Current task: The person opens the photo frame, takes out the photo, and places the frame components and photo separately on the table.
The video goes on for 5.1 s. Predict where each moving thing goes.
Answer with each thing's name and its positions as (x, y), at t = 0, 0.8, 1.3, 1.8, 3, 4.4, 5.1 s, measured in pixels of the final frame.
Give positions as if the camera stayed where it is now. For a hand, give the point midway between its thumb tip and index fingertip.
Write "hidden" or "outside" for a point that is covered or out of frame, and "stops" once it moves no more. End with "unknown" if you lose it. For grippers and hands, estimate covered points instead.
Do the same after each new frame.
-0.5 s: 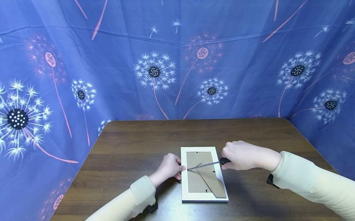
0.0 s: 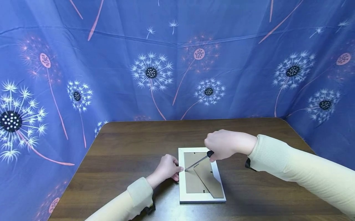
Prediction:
black-handled screwdriver: (204, 158) (191, 156) (185, 159) (183, 159) (201, 158) (219, 171) (214, 147)
left hand: (184, 170) (184, 169) (185, 169) (185, 170) (185, 169) (185, 170) (183, 179)
right hand: (218, 159) (199, 153) (191, 154) (188, 156) (212, 158) (236, 178) (229, 157)

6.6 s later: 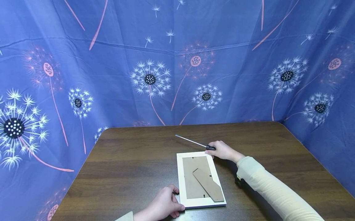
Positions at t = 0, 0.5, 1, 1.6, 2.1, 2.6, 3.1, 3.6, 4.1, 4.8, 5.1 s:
black-handled screwdriver: (200, 144) (201, 144) (202, 144) (205, 145) (209, 146) (212, 149) (215, 151) (218, 154) (220, 156) (222, 159) (222, 161)
left hand: (186, 204) (186, 204) (185, 202) (182, 198) (180, 195) (178, 195) (176, 192) (175, 187) (173, 183) (173, 178) (174, 175)
right hand: (211, 154) (212, 154) (213, 154) (216, 155) (220, 157) (223, 159) (226, 162) (229, 165) (231, 168) (233, 172) (233, 174)

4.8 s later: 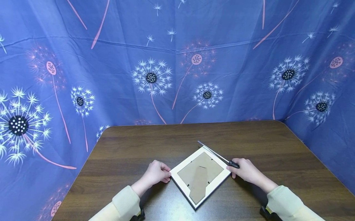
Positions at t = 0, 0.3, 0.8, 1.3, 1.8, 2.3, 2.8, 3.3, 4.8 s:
black-handled screwdriver: (222, 158) (223, 159) (223, 162) (223, 165) (222, 167) (222, 170) (220, 172) (219, 175) (217, 173)
left hand: (174, 176) (175, 173) (175, 171) (176, 167) (176, 164) (178, 161) (178, 159) (178, 158) (176, 171)
right hand: (233, 170) (234, 172) (235, 175) (235, 178) (235, 181) (235, 183) (233, 186) (232, 188) (234, 183)

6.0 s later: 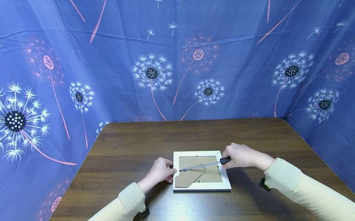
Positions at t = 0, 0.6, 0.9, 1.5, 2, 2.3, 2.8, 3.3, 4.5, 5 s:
black-handled screwdriver: (213, 163) (211, 161) (211, 162) (210, 161) (206, 159) (204, 158) (198, 155) (191, 153) hidden hidden
right hand: (230, 169) (228, 165) (228, 166) (226, 165) (223, 162) (222, 160) (214, 154) (202, 150) unknown

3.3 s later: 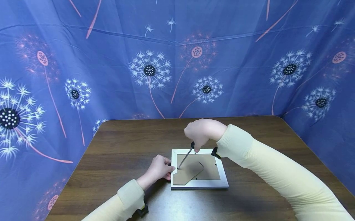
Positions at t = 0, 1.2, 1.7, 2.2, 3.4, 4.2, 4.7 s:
black-handled screwdriver: (189, 152) hidden hidden (181, 154) (184, 152) (177, 155) (187, 153)

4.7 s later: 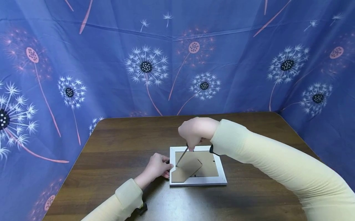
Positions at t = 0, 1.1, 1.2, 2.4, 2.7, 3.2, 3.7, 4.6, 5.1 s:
black-handled screwdriver: (185, 151) (207, 152) (208, 150) (211, 137) (210, 138) (210, 138) (210, 138) (212, 139) (213, 141)
left hand: (175, 165) (174, 167) (173, 168) (176, 185) (175, 185) (175, 185) (175, 185) (174, 183) (173, 181)
right hand: (197, 148) (224, 160) (225, 159) (221, 148) (220, 150) (220, 150) (220, 150) (222, 152) (222, 153)

